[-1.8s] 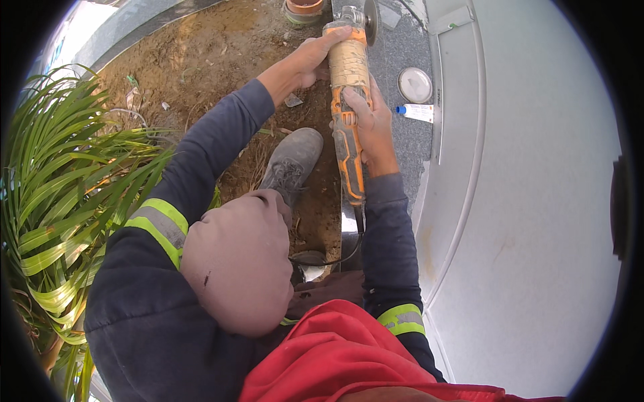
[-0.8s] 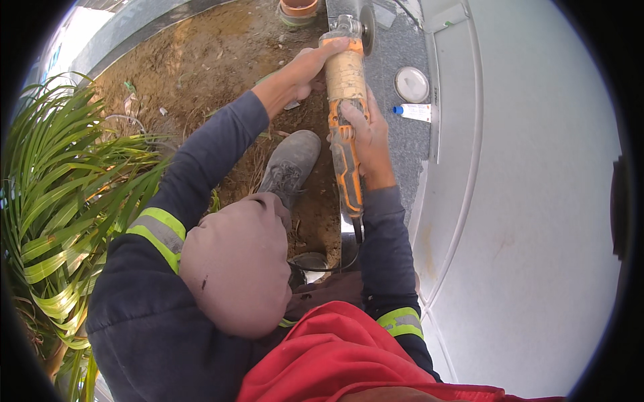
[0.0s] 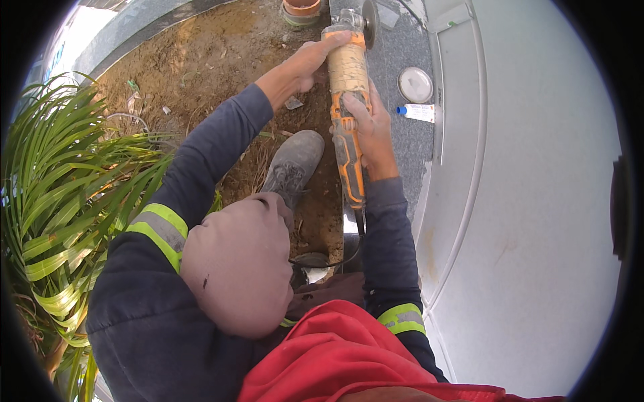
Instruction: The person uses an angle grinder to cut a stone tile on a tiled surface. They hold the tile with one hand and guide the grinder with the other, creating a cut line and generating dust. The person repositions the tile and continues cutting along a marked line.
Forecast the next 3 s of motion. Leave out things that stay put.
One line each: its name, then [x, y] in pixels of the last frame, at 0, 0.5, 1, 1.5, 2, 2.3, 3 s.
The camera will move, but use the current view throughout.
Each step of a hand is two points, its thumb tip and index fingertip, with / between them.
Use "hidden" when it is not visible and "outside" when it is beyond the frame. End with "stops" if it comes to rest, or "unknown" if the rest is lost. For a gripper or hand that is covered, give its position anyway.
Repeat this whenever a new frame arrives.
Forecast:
left hand: [349, 35]/[351, 50] [349, 48]/[351, 65] [349, 38]/[351, 55] [349, 37]/[350, 54] [349, 37]/[350, 55] [349, 37]/[350, 54] [350, 42]/[352, 60]
right hand: [348, 96]/[357, 75] [349, 111]/[357, 90] [349, 99]/[357, 80] [346, 98]/[355, 81] [346, 98]/[356, 81] [347, 98]/[356, 81] [348, 105]/[357, 87]

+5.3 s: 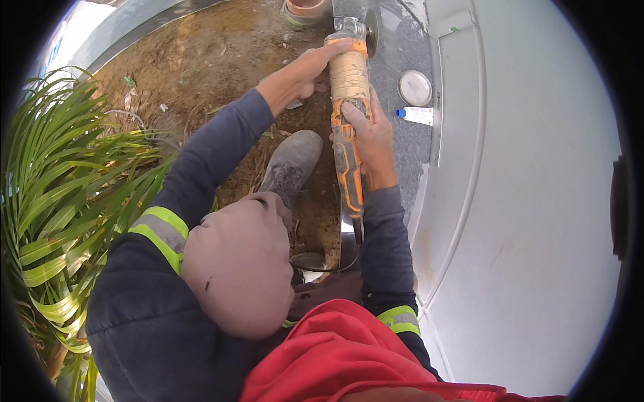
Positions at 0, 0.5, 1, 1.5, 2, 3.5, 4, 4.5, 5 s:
orange angle grinder: [350, 99] [350, 102] [346, 96] [346, 107] [346, 106] [348, 107] [348, 114] stops
left hand: [351, 40]/[354, 58] [347, 44]/[349, 61] [345, 37]/[348, 53] [346, 46]/[349, 63] [346, 48]/[347, 66] [347, 51]/[348, 67] [349, 55]/[350, 76] [346, 51]/[349, 70] [348, 56]/[350, 75]
right hand: [347, 104]/[357, 85] [345, 109]/[356, 87] [343, 102]/[355, 80] [343, 115]/[356, 90] [342, 116]/[357, 95] [345, 116]/[357, 94] [346, 125]/[359, 102] [345, 118]/[358, 97] [345, 125]/[359, 101]

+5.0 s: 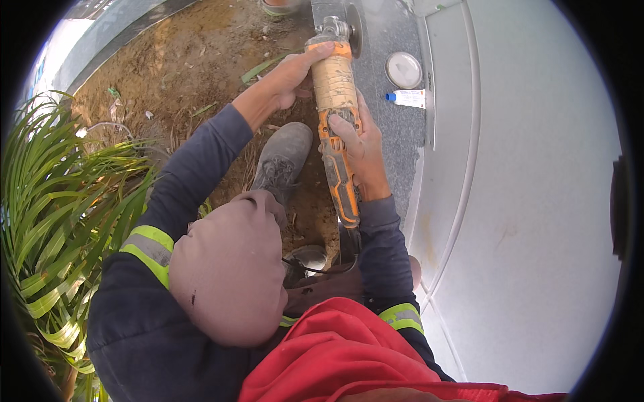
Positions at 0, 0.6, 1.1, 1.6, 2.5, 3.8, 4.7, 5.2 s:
orange angle grinder: [335, 106] [334, 103] [335, 100] [320, 103] [263, 85] [222, 72] stops
left hand: [329, 45]/[334, 64] [329, 42]/[334, 58] [330, 39]/[336, 55] [295, 42]/[324, 50] [229, 56]/[258, 49] [233, 64]/[210, 77] [352, 81]/[344, 79] [350, 73]/[348, 67]
right hand: [332, 118]/[346, 91] [331, 113]/[345, 88] [331, 114]/[347, 86] [302, 124]/[339, 77] [247, 164]/[262, 115] [331, 84]/[352, 63] [370, 18]/outside [368, 17]/[380, 2]

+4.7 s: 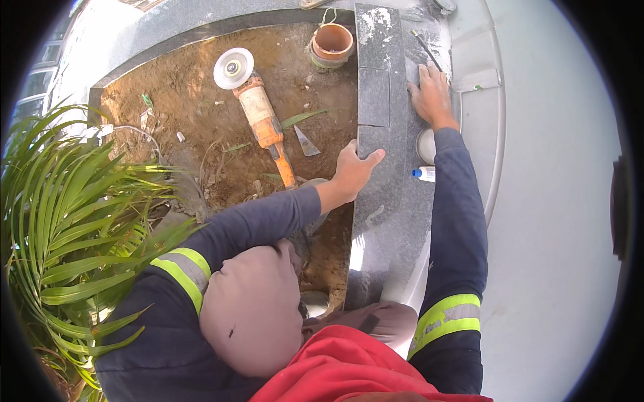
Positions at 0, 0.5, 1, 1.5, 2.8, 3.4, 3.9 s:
small gray rectangular stone block: [414, 72] [417, 75] [455, 106] [397, 102] [397, 98] [443, 115] [436, 114]
left hand: [384, 151]/[376, 144] [384, 143]/[382, 134] [394, 143]/[392, 133] [390, 142]/[389, 131] [380, 141]/[379, 132] [381, 136]/[379, 132] [372, 126]/[378, 131]
right hand: [410, 84]/[420, 65] [408, 82]/[421, 67] [452, 120]/[434, 120] [419, 116]/[410, 114] [404, 118]/[400, 114] [438, 128]/[451, 121] [425, 148]/[450, 136]

